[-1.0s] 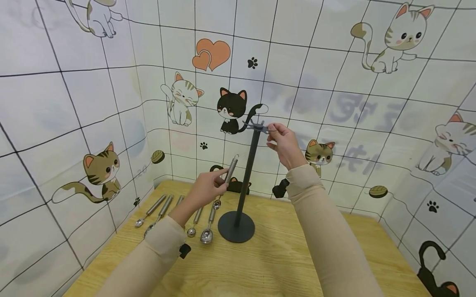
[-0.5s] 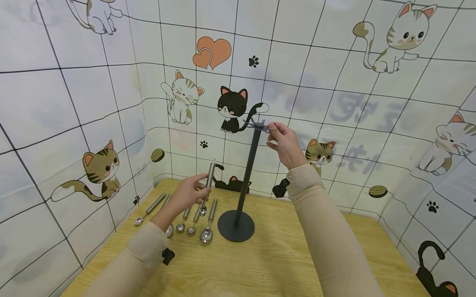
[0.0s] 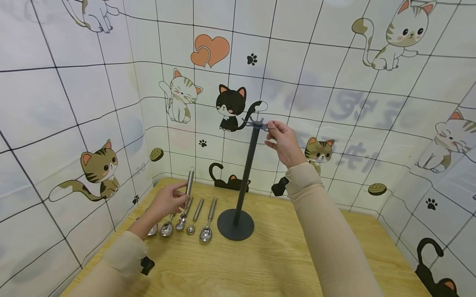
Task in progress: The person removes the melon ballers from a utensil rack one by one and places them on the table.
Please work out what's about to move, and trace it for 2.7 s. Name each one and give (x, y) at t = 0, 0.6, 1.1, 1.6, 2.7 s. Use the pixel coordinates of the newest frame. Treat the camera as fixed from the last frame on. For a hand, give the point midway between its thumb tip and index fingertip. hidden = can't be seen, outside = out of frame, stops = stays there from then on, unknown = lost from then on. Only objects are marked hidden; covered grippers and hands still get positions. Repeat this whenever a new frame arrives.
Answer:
stainless steel melon baller: (187, 196) (169, 207) (152, 222) (131, 236) hidden
left hand: (191, 189) (172, 201) (155, 216) (137, 230) unknown

